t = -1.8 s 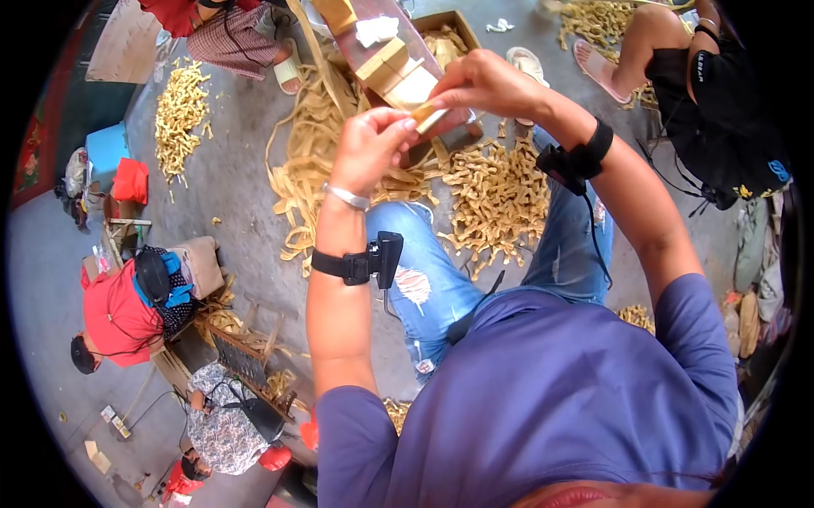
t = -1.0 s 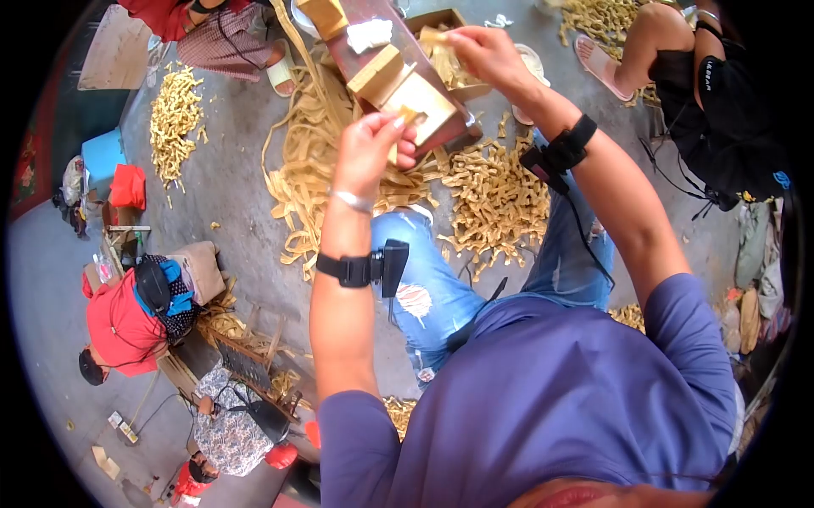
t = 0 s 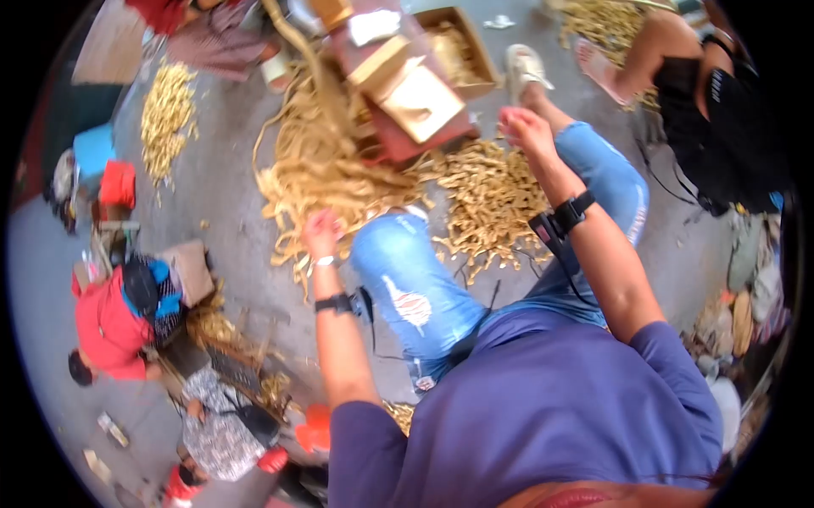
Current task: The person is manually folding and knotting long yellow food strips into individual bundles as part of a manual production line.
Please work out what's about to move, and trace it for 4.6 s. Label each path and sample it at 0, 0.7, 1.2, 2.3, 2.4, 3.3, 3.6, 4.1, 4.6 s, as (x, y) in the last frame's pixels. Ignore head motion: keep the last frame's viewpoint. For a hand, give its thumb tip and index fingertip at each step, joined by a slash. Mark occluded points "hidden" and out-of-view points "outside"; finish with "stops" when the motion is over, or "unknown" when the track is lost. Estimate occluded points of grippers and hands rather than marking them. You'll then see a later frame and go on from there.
long yellow food strip: hidden hidden (243, 394) (505, 404) (527, 393) (591, 375) (565, 365) (571, 329) (581, 317)
left hand: (328, 212)/(329, 210) (289, 211)/(293, 208) (283, 386)/(288, 377) (493, 427)/(501, 365) (499, 418)/(511, 354) (579, 366)/(588, 356) (564, 355)/(576, 329) (542, 320)/(552, 317) (561, 290)/(571, 280)
right hand: (507, 115)/(500, 113) (449, 206)/(447, 202) (177, 434)/(157, 383) (539, 405)/(518, 376) (579, 382)/(563, 358) (622, 378)/(611, 395) (588, 363)/(585, 372) (587, 344)/(588, 347) (603, 322)/(597, 327)

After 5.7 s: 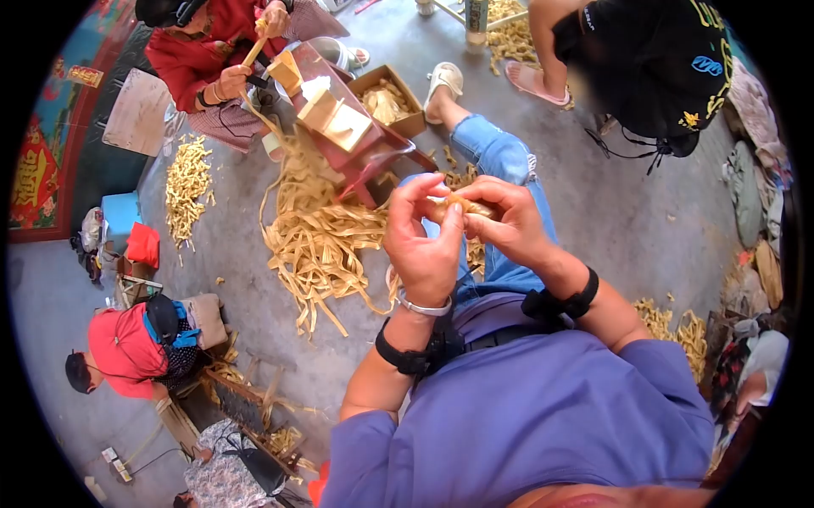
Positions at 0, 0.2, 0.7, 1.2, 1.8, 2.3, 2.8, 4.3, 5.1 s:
long yellow food strip: (463, 204) (479, 206) (474, 205) (472, 210) (433, 199) (420, 198) (386, 187) (328, 115) (381, 142)
left hand: (461, 206)/(439, 177) (475, 218)/(466, 189) (457, 211)/(450, 196) (460, 208)/(464, 189) (404, 187)/(404, 178) (409, 209)/(405, 203) (367, 178)/(368, 181) (325, 121)/(334, 128) (369, 138)/(384, 131)
right hand: (461, 222)/(458, 199) (462, 205)/(468, 194) (466, 206)/(466, 195) (472, 207)/(468, 198) (463, 209)/(463, 199) (442, 188)/(442, 182) (390, 195)/(380, 180) (336, 102)/(339, 100) (393, 135)/(386, 137)

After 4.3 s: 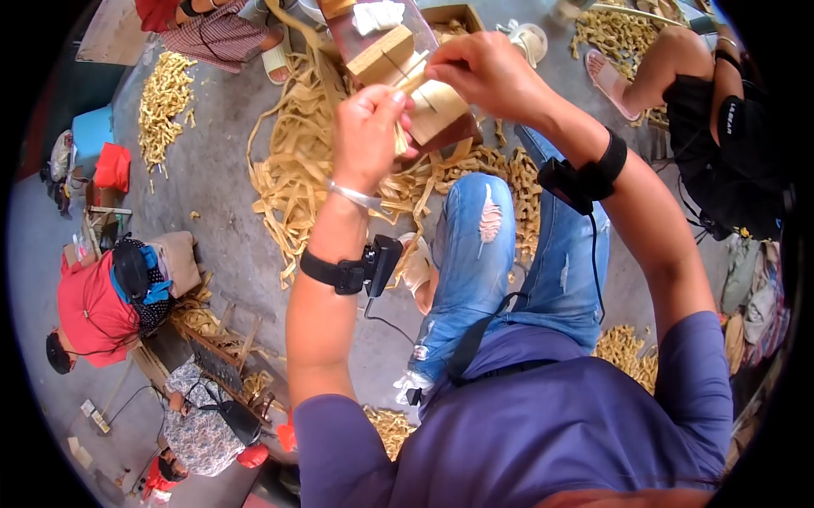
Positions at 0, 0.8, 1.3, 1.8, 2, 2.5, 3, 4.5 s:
long yellow food strip: (410, 84) (524, 209) (641, 393) (580, 335) (576, 331) (570, 330) (581, 314) (585, 318)
left hand: (401, 92)/(413, 108) (505, 190)/(519, 174) (611, 410)/(630, 411) (579, 338)/(580, 333) (568, 335)/(568, 326) (554, 324)/(552, 315) (567, 332)/(560, 321) (551, 319)/(552, 311)
right hand: (433, 70)/(434, 65) (561, 229)/(543, 218) (687, 351)/(688, 335) (582, 334)/(576, 321) (587, 346)/(585, 331) (578, 340)/(567, 334) (597, 310)/(593, 302) (607, 325)/(595, 299)

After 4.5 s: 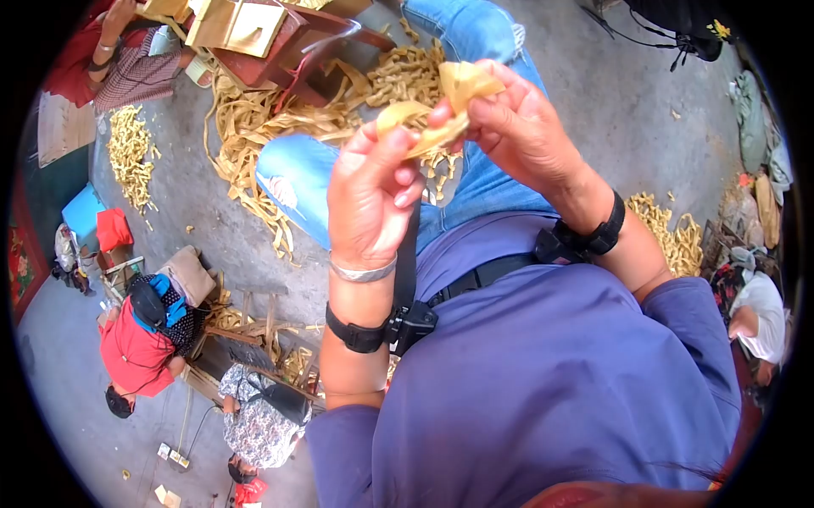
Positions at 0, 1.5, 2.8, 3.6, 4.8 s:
long yellow food strip: (448, 112) (444, 116) (295, 101) (285, 56) (388, 118)
left hand: (396, 131)/(400, 124) (457, 138)/(435, 106) (270, 110)/(276, 106) (223, 50)/(255, 44) (320, 40)/(308, 24)
right hand: (478, 102)/(446, 81) (469, 124)/(452, 59) (312, 79)/(295, 70) outside (343, 43)/(340, 45)

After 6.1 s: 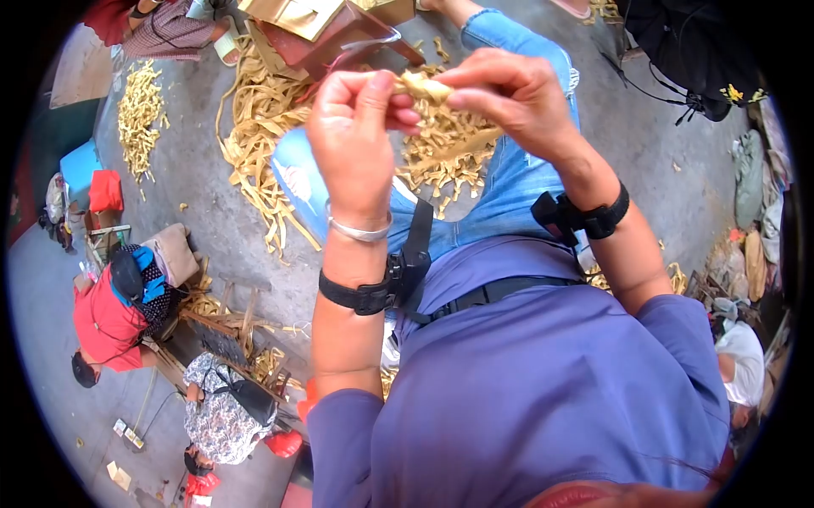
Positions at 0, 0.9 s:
long yellow food strip: (426, 89) (393, 77)
left hand: (383, 72)/(389, 82) (367, 100)/(361, 100)
right hand: (450, 97)/(443, 80) (433, 57)/(433, 47)

